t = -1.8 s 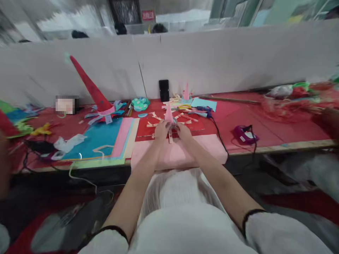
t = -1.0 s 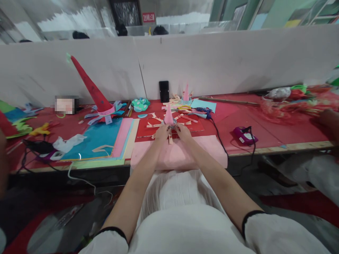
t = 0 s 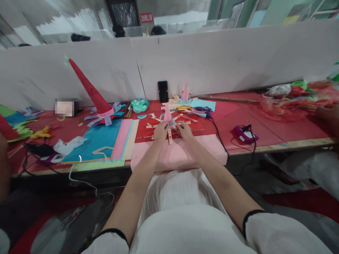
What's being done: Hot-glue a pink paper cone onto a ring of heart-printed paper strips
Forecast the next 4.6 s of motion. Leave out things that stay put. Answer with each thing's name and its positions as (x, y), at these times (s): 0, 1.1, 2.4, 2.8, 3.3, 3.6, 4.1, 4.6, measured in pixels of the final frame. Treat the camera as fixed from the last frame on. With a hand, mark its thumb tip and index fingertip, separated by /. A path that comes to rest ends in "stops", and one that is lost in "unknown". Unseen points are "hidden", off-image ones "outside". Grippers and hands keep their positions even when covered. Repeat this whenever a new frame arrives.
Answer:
pink paper cone with cream strips: (168, 117) (167, 118) (149, 119) (152, 119) stops
light blue heart-printed paper ring: (172, 125) (178, 125) (162, 116) (169, 115) (172, 121) (174, 122) stops
left hand: (168, 125)/(170, 124) (177, 129)/(179, 128) (163, 120)/(163, 119) (166, 120)/(166, 120) (171, 124)/(171, 124) (173, 125)/(171, 126) (173, 125)/(173, 125) (170, 122)/(170, 120)

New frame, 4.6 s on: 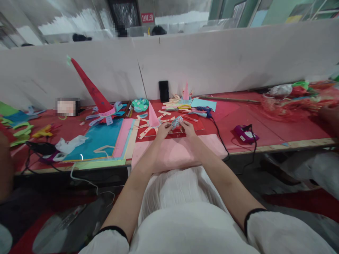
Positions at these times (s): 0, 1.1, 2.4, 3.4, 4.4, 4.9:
right hand: (180, 120)/(180, 124) (180, 120)/(179, 124) (176, 122)/(179, 127) (187, 116)/(184, 121) (206, 119)/(208, 117) (207, 115)/(208, 120)

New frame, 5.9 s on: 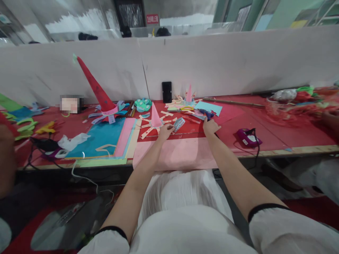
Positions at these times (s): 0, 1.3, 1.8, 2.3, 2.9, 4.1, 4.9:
dark blue hot glue gun: (208, 114) (214, 105) (201, 109) (191, 116) (202, 111) (193, 116) (191, 117)
right hand: (207, 117)/(210, 122) (210, 114)/(212, 115) (199, 118)/(203, 116) (192, 123)/(195, 121) (195, 118)/(198, 118) (185, 122)/(194, 118) (188, 124)/(191, 119)

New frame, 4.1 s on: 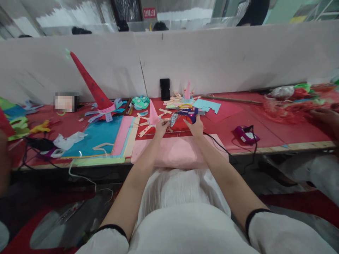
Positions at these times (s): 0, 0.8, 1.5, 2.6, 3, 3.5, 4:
left hand: (171, 121)/(170, 121) (169, 120)/(169, 121) (169, 121)/(169, 121) (169, 120)/(169, 121) (166, 117)/(167, 117) (165, 118)/(165, 119) (169, 119)/(169, 118)

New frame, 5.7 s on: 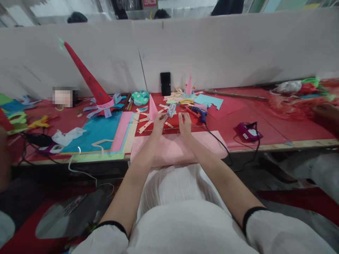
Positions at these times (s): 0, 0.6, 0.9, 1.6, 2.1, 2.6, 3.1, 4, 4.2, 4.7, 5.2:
light blue heart-printed paper ring: (172, 110) (175, 115) (175, 115) (175, 115) (175, 115) (175, 115) (175, 115) (175, 115) (175, 115) (175, 116) (173, 118)
left hand: (165, 112)/(167, 111) (167, 113)/(168, 112) (167, 113)/(168, 112) (173, 115)/(172, 116) (170, 115)/(169, 114) (171, 116)/(171, 115) (171, 116)/(170, 115) (172, 118)/(172, 119) (172, 119)/(172, 119) (171, 117)/(172, 115) (170, 117)/(171, 115)

